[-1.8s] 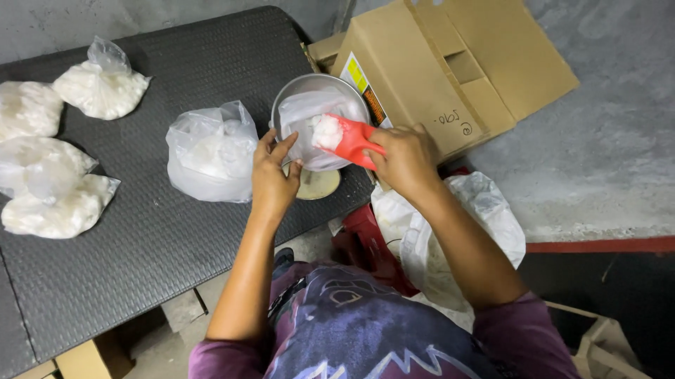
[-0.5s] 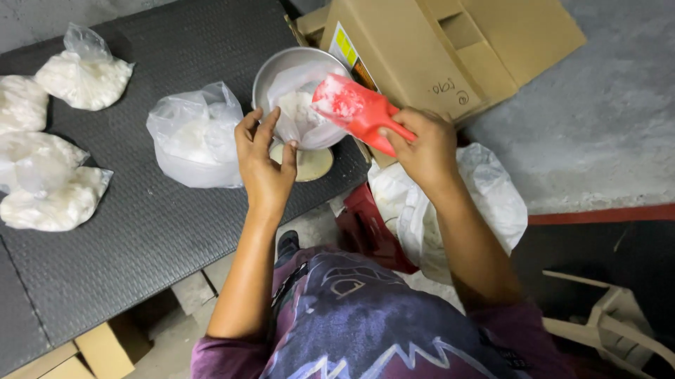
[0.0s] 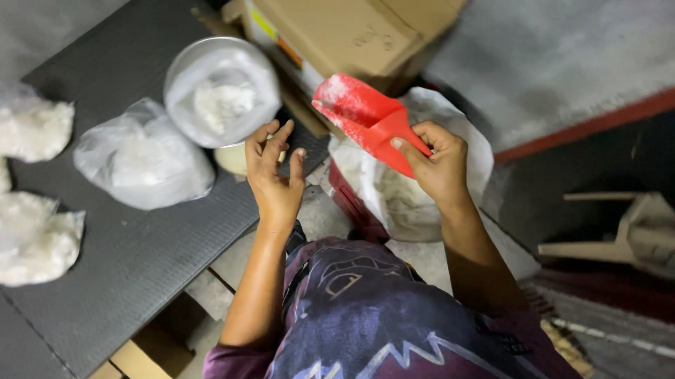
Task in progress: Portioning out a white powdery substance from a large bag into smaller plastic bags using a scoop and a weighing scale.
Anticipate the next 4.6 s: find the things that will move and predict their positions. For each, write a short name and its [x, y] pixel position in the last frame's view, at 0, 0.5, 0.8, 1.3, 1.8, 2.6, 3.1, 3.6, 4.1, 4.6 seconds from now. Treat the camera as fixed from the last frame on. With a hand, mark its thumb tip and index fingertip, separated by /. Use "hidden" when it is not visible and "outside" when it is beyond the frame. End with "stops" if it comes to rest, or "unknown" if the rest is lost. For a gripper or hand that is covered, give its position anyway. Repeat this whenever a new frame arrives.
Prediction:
red plastic scoop: [369, 122] [471, 163] [458, 196] [425, 179] [420, 171] [456, 179] [359, 153] [256, 104] [213, 80] [224, 77]
small clear plastic bag: [219, 99] [219, 99] [219, 99] [219, 99] [219, 99] [219, 99] [219, 99] [225, 88] [236, 97] [226, 89]
left hand: [300, 153]/[290, 124] [403, 176]/[402, 151] [415, 194]/[417, 167] [414, 198]/[413, 173] [415, 201]/[415, 172] [375, 175]/[379, 149] [282, 161]/[273, 128] [192, 100]/[198, 76] [198, 86]/[199, 63] [188, 98]/[187, 55]
right hand: [398, 139]/[406, 142] [492, 183]/[501, 185] [471, 204]/[475, 200] [441, 188]/[436, 185] [431, 177]/[432, 178] [479, 201]/[488, 197] [393, 168]/[401, 164] [280, 107]/[288, 98] [228, 77]/[228, 76] [249, 75]/[251, 78]

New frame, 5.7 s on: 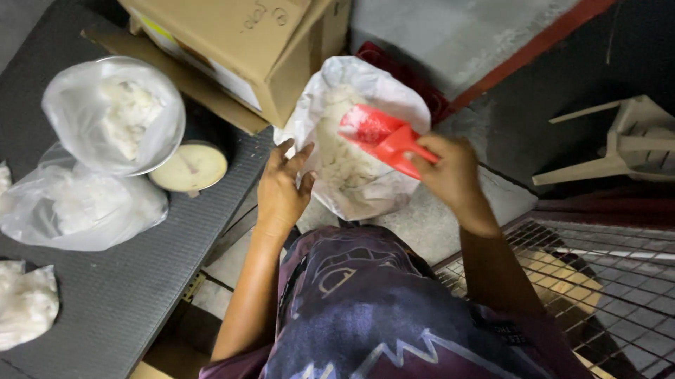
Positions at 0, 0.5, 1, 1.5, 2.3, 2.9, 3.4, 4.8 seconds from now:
red plastic scoop: [386, 139] [359, 98] [362, 106] [383, 135] [364, 159] [375, 156] [368, 166] [94, 121]
left hand: [313, 176]/[310, 144] [316, 186]/[316, 146] [319, 182]/[318, 145] [319, 187]/[318, 152] [324, 191]/[322, 155] [320, 189]/[318, 156] [282, 183]/[275, 155] [104, 172]/[65, 154]
right hand: [408, 152]/[418, 147] [358, 118]/[360, 114] [372, 130]/[369, 122] [388, 156]/[389, 148] [377, 180]/[378, 168] [394, 169]/[402, 164] [394, 176]/[401, 175] [106, 112]/[103, 113]

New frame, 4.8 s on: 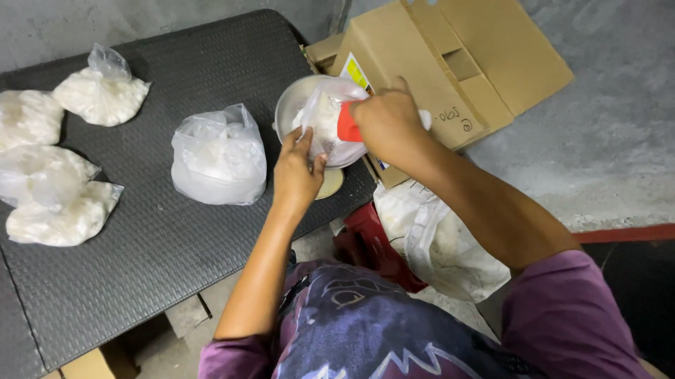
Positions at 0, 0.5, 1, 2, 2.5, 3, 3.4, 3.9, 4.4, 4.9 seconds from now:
red plastic scoop: [349, 122] [358, 114] [412, 151] [499, 270] [468, 262] [461, 254] [473, 250] [466, 245] [478, 249] [513, 271]
left hand: [324, 157]/[309, 129] [323, 154]/[311, 125] [334, 154]/[328, 124] [467, 264]/[477, 245] [463, 269]/[465, 246] [465, 268]/[464, 247] [466, 268]/[466, 246] [464, 267]/[463, 243] [465, 269]/[464, 245] [466, 256]/[468, 230]
right hand: [364, 122]/[360, 121] [377, 123]/[378, 127] [433, 173]/[442, 173] [512, 285]/[518, 280] [473, 276]/[477, 272] [467, 269]/[471, 259] [479, 267]/[483, 256] [475, 261]/[477, 250] [484, 265]/[491, 257] [533, 298]/[538, 297]

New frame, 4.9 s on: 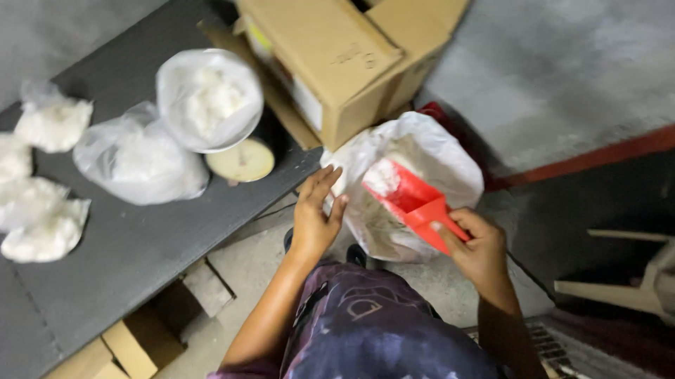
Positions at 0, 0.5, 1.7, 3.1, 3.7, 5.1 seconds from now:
red plastic scoop: [411, 202] [334, 175] [179, 85] [355, 149] [434, 191] [426, 197]
left hand: [344, 198]/[337, 171] [267, 182]/[255, 153] [195, 134]/[161, 105] [308, 172]/[284, 134] [382, 197]/[378, 167] [372, 195]/[367, 171]
right hand: [434, 226]/[441, 224] [362, 192]/[372, 189] [192, 94]/[192, 94] [383, 167]/[389, 168] [449, 207]/[456, 199] [440, 212]/[449, 207]

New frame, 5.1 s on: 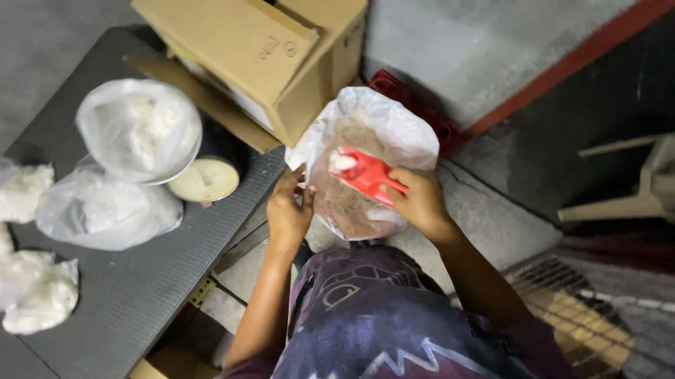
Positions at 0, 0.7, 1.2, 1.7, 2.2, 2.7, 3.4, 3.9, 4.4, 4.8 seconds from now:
red plastic scoop: [366, 175] [285, 177] [181, 164] [90, 148] [91, 145] [96, 146] [268, 148] [381, 142] [355, 178] [343, 173]
small clear plastic bag: [140, 128] [140, 128] [140, 128] [134, 134] [143, 132] [125, 134] [132, 129] stops
left hand: [313, 188]/[301, 166] [217, 192]/[204, 175] [136, 195]/[116, 178] [113, 189]/[79, 173] [111, 181]/[83, 162] [99, 188]/[57, 167] [208, 175]/[181, 150] [296, 178]/[279, 152] [316, 197]/[301, 170] [319, 194]/[305, 169]
right hand: [383, 186]/[390, 179] [314, 186]/[323, 180] [214, 168]/[222, 162] [115, 146]/[108, 130] [98, 137]/[107, 139] [126, 149]/[115, 136] [297, 161]/[306, 161] [405, 159]/[413, 160] [370, 184]/[366, 174] [358, 182]/[352, 170]

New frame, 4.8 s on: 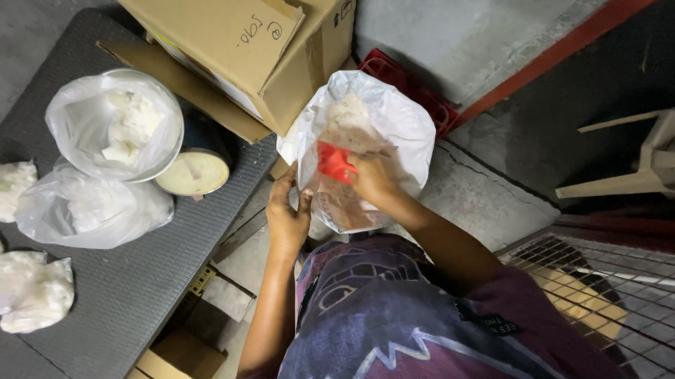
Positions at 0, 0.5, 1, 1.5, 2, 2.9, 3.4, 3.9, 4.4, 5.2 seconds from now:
red plastic scoop: [335, 163] [341, 160] [343, 162] [262, 159] [176, 159] [69, 139] [55, 142] [54, 141] [60, 135] [293, 137]
small clear plastic bag: [116, 124] [116, 124] [116, 124] [116, 124] [116, 124] [108, 136] [96, 140] [86, 149] [62, 151] [76, 142]
left hand: [310, 188]/[295, 163] [307, 189]/[292, 163] [280, 183]/[256, 155] [209, 174]/[174, 148] [135, 190]/[87, 169] [96, 180]/[58, 160] [91, 180]/[51, 158] [90, 182]/[47, 162] [78, 192]/[32, 173] [231, 175]/[210, 148]
right hand: [351, 172]/[345, 159] [354, 170]/[359, 161] [367, 177]/[376, 174] [290, 169]/[301, 165] [211, 166]/[223, 160] [92, 141]/[88, 128] [86, 163]/[84, 154] [93, 170]/[92, 160] [100, 138]/[92, 136] [321, 149]/[328, 150]

